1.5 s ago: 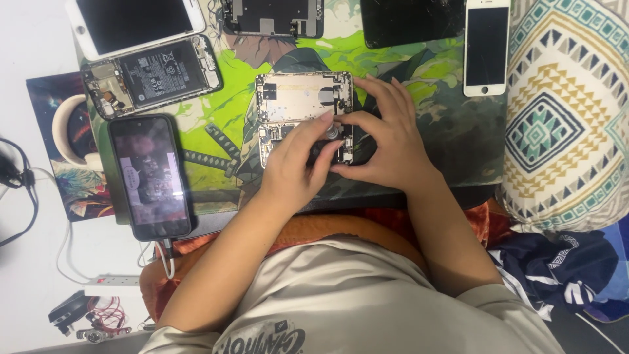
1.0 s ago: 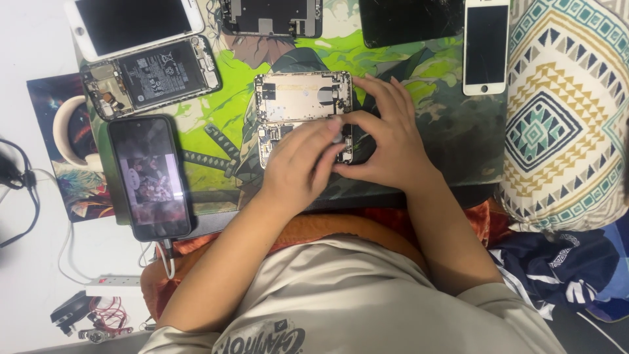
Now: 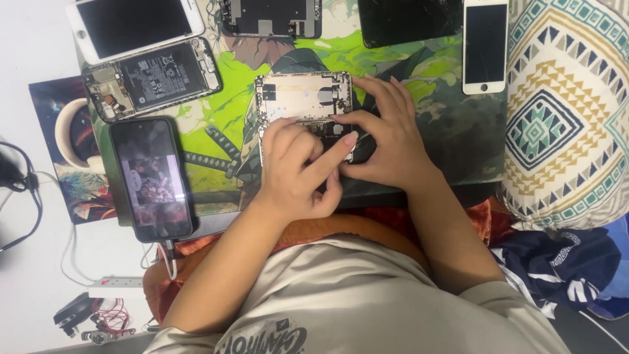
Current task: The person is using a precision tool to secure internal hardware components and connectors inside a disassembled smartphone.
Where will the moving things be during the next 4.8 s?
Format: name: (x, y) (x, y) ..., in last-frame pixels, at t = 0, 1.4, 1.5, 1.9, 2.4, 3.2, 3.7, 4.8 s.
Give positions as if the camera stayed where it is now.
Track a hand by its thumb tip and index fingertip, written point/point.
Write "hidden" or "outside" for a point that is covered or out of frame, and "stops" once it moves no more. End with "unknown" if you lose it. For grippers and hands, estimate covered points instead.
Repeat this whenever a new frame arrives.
precision screwdriver: (350, 139) (334, 131) (333, 131) (310, 132) (285, 126) (315, 124) (291, 128) (331, 144)
left hand: (328, 169)/(354, 141) (339, 141)/(335, 116) (335, 142)/(330, 117) (323, 140)/(299, 115) (298, 136)/(263, 115) (326, 137)/(306, 111) (307, 134)/(261, 116) (340, 153)/(334, 126)
right hand: (335, 162)/(335, 123) (329, 169)/(338, 123) (327, 169)/(339, 124) (331, 138)/(334, 137) (323, 171)/(329, 106) (328, 153)/(334, 118) (333, 116)/(326, 114) (348, 170)/(334, 122)

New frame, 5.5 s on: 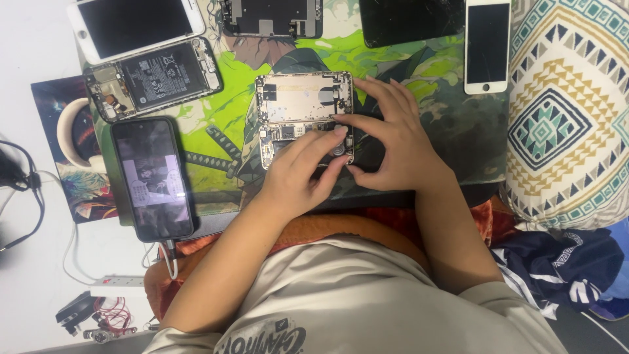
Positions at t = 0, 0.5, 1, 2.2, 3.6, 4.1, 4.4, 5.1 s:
precision screwdriver: (337, 148) (347, 148) (358, 169) (357, 168) (313, 150) (273, 147) (267, 140) (318, 61)
left hand: (343, 156)/(347, 132) (348, 160)/(355, 141) (333, 190)/(369, 172) (326, 190)/(359, 173) (321, 158)/(302, 134) (282, 154)/(247, 143) (277, 146)/(243, 133) (330, 71)/(312, 40)
right hand: (349, 170)/(336, 121) (350, 169)/(335, 120) (349, 172)/(335, 122) (350, 169)/(335, 122) (332, 153)/(338, 151) (323, 157)/(330, 97) (329, 166)/(335, 107) (327, 165)/(331, 117)

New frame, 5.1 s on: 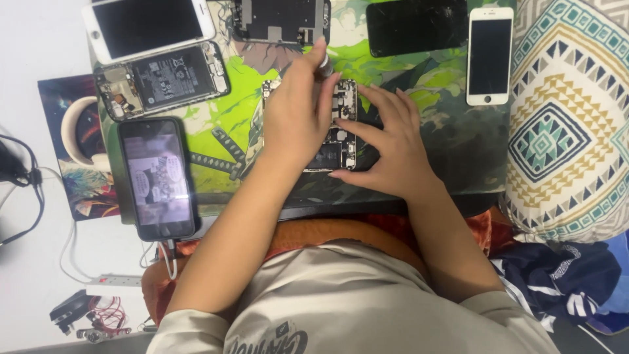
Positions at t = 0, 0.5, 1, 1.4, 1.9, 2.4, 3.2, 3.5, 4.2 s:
precision screwdriver: (325, 68) (309, 83) (297, 129) (297, 130) (298, 131) (297, 131) (320, 133) (331, 134) (337, 133)
left hand: (336, 78)/(321, 47) (325, 93)/(293, 61) (305, 137)/(271, 113) (304, 138)/(271, 113) (305, 139)/(271, 115) (307, 139)/(272, 114) (328, 140)/(314, 111) (337, 141)/(328, 114) (341, 140)/(336, 115)
right hand: (330, 170)/(336, 123) (347, 131)/(355, 114) (333, 150)/(338, 145) (337, 145)/(338, 143) (337, 144)/(338, 144) (339, 145)/(338, 145) (333, 176)/(340, 125) stops

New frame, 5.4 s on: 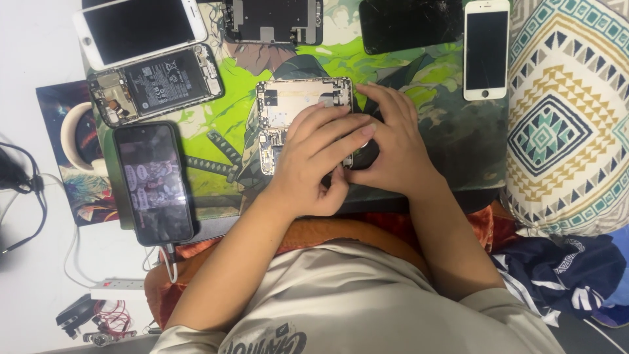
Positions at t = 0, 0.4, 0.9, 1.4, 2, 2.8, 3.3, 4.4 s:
precision screwdriver: (365, 140) (369, 136) (367, 137) (366, 138) (371, 135) (280, 92) (285, 92) (296, 101)
left hand: (340, 166)/(378, 128) (357, 139)/(378, 119) (371, 152)/(383, 129) (361, 146)/(376, 126) (364, 145)/(379, 122) (286, 101)/(251, 69) (289, 101)/(261, 70) (307, 113)/(270, 78)
right hand: (340, 164)/(343, 122) (331, 166)/(343, 119) (332, 163)/(350, 129) (331, 168)/(346, 122) (331, 165)/(345, 123) (330, 176)/(339, 123) (330, 177)/(338, 122) (337, 130)/(338, 129)

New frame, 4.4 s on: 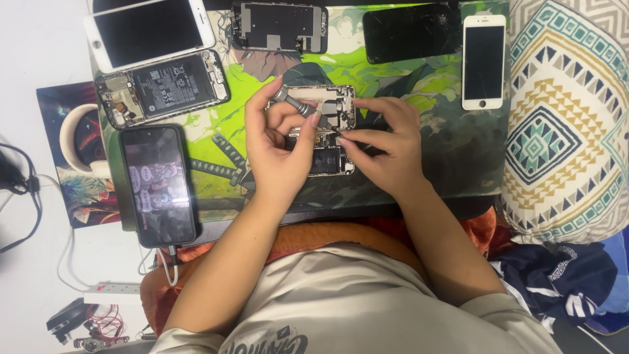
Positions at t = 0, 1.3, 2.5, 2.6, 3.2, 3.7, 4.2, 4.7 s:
precision screwdriver: (302, 107) (306, 109) (306, 109) (307, 109) (273, 115) (276, 115) (286, 119) (288, 120)
left hand: (312, 119)/(278, 85) (318, 119)/(284, 84) (317, 120)/(285, 85) (317, 121)/(284, 85) (279, 123)/(245, 93) (284, 123)/(252, 92) (294, 126)/(273, 94) (292, 130)/(277, 100)
right hand: (340, 136)/(342, 135) (341, 135)/(342, 134) (339, 136)/(342, 137) (339, 137)/(342, 136) (328, 179)/(335, 130) stops

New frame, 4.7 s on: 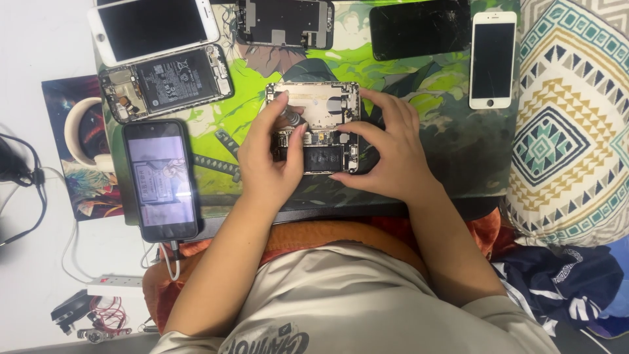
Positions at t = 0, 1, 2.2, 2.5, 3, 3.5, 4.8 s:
precision screwdriver: (292, 117) hidden hidden hidden hidden (313, 131) hidden
left hand: (296, 127)/(281, 97) (315, 135)/(321, 113) (330, 141)/(334, 126) (326, 143)/(333, 124) (302, 157)/(322, 122) (310, 164)/(319, 118) (334, 141)/(328, 121)

